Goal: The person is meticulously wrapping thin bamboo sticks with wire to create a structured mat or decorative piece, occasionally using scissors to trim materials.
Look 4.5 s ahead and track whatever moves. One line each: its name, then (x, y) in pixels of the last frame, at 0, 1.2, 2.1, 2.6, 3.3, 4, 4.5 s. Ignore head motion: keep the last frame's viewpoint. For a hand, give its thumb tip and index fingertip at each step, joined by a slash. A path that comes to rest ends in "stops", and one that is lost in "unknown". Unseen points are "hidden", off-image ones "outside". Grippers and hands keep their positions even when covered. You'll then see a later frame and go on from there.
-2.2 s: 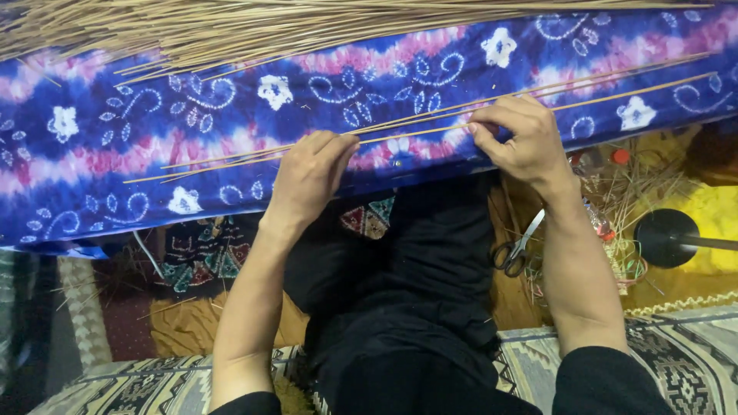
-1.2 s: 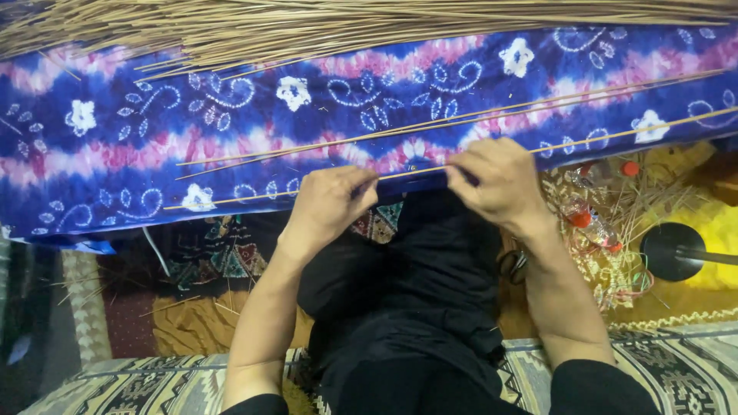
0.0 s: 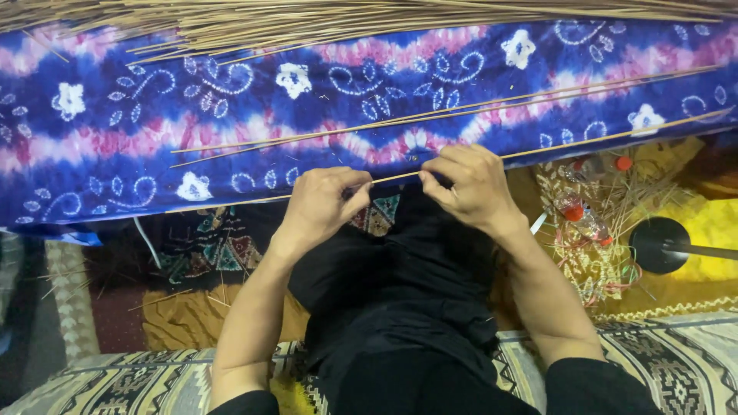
thin bamboo stick: (444, 168) (433, 151) (464, 142) (463, 149) (456, 183) (463, 185) (467, 179)
left hand: (372, 185)/(373, 184) (350, 173)/(351, 172) (367, 165)/(375, 161) (372, 171)/(384, 165) (440, 190)/(431, 193) (429, 191)/(426, 195) (432, 186)/(425, 186)
right hand: (418, 171)/(428, 174) (477, 140)/(485, 146) (455, 137)/(471, 147) (438, 148)/(452, 153) (444, 181)/(450, 186) (445, 184)/(451, 191) (451, 177)/(456, 183)

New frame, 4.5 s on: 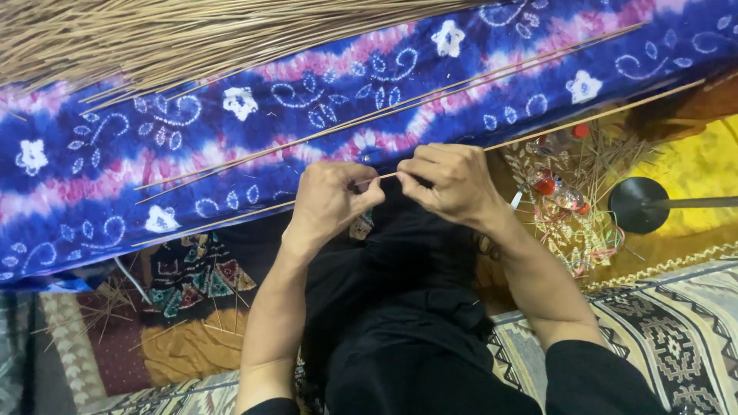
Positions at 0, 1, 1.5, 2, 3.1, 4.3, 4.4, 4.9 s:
thin bamboo stick: (415, 169) (418, 159) (412, 157) (393, 157) (385, 157) (386, 151) (376, 155) (386, 163)
left hand: (383, 181)/(378, 183) (354, 185)/(352, 188) (349, 182)/(348, 187) (344, 182)/(344, 185) (332, 184)/(331, 186) (371, 158)/(375, 156) (369, 159)/(372, 158) (373, 170)/(375, 167)
right hand: (397, 170)/(405, 175) (387, 165)/(398, 168) (391, 161)/(396, 164) (387, 158)/(390, 161) (391, 152)/(400, 155) (385, 147)/(405, 149) (381, 149)/(401, 152) (380, 158)/(400, 166)

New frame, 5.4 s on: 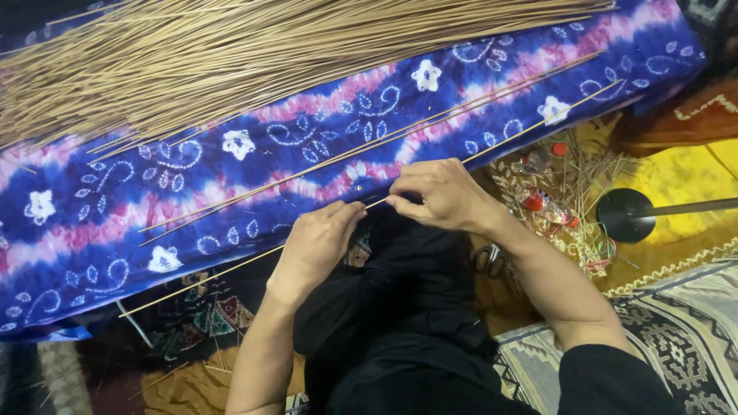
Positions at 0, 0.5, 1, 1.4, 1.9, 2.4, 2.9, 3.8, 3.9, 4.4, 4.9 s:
thin bamboo stick: (376, 203) (399, 201) (422, 197) (419, 197) (420, 205) (399, 204) (416, 202) (412, 194) (413, 193) (357, 209) (355, 206)
left hand: (361, 214)/(365, 211) (386, 210)/(389, 207) (406, 207)/(407, 201) (407, 205)/(404, 201) (409, 214)/(408, 209) (389, 212)/(385, 212) (436, 205)/(432, 206) (394, 204)/(395, 199) (375, 202)/(378, 199) (389, 206)/(388, 204) (390, 202)/(387, 203)
right hand: (388, 197)/(401, 199) (397, 200)/(413, 204) (438, 189)/(445, 194) (434, 190)/(440, 194) (416, 204)/(428, 212) (469, 184)/(469, 190) (465, 193)/(460, 198) (469, 181)/(459, 183) (472, 182)/(464, 183) (430, 189)/(425, 188) (424, 187)/(419, 186)

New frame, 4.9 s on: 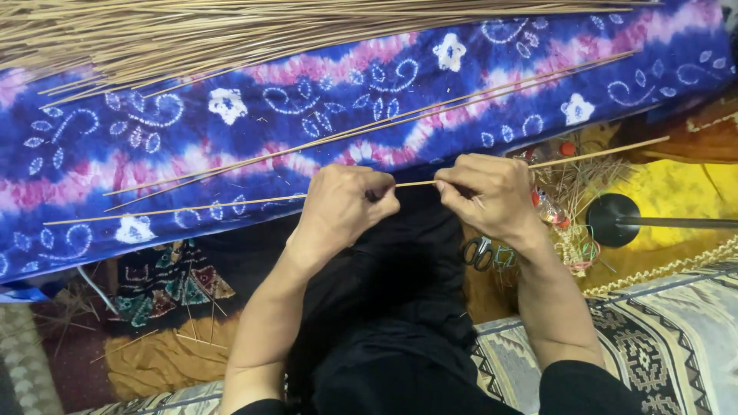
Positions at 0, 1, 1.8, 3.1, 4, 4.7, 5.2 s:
thin bamboo stick: (360, 190) (364, 190) (378, 190) (392, 169) (382, 174) (384, 178) (383, 203)
left hand: (399, 191)/(395, 190) (374, 192)/(370, 194) (375, 194)/(360, 198) (374, 173)/(370, 181) (382, 172)/(379, 183) (382, 179)/(378, 187) (372, 208)/(371, 213)
right hand: (438, 179)/(431, 177) (454, 184)/(443, 182) (453, 182)/(445, 186) (434, 157)/(437, 166) (386, 168)/(395, 175) (397, 166)/(398, 179) (391, 195)/(392, 201)

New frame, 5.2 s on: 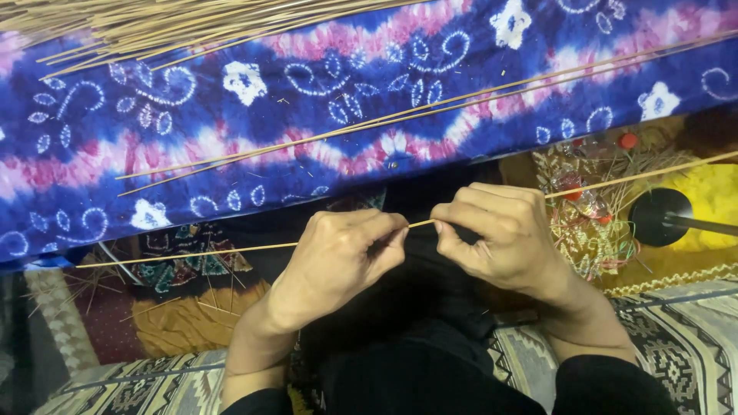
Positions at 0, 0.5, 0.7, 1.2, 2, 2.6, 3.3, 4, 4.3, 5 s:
thin bamboo stick: (422, 222) (415, 265) (414, 272) (432, 270) (302, 244) (272, 266) (258, 268) (246, 268) stops
left hand: (410, 230)/(407, 232) (391, 280)/(391, 276) (387, 289)/(387, 285) (387, 291)/(388, 285) (286, 258)/(287, 255) (356, 248)/(354, 249) (343, 250)/(342, 252) (346, 248)/(347, 246) (351, 247)/(354, 245) (358, 245)/(359, 243)
right hand: (432, 215)/(431, 219) (410, 262)/(423, 268) (414, 271)/(415, 274) (388, 278)/(396, 277) (526, 198)/(522, 190) (480, 215)/(476, 209) (470, 216)/(465, 212) (503, 217)/(505, 213) (505, 204)/(506, 202) (493, 211)/(493, 214)

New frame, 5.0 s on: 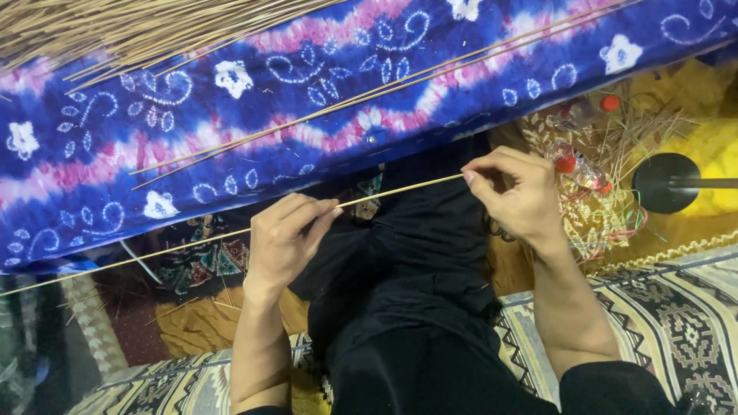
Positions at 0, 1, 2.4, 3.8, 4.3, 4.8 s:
thin bamboo stick: (236, 233) (235, 234) (227, 236) (263, 238) (286, 242) (361, 201)
left hand: (338, 208)/(339, 206) (332, 212)/(328, 207) (401, 208)/(403, 210) (403, 216)/(398, 218) (371, 205)/(373, 205) (364, 202)/(366, 201)
right hand: (466, 170)/(466, 171) (461, 181)/(459, 182) (425, 207)/(423, 208) (440, 202)/(430, 204) (513, 145)/(506, 145) (430, 173)/(446, 169)

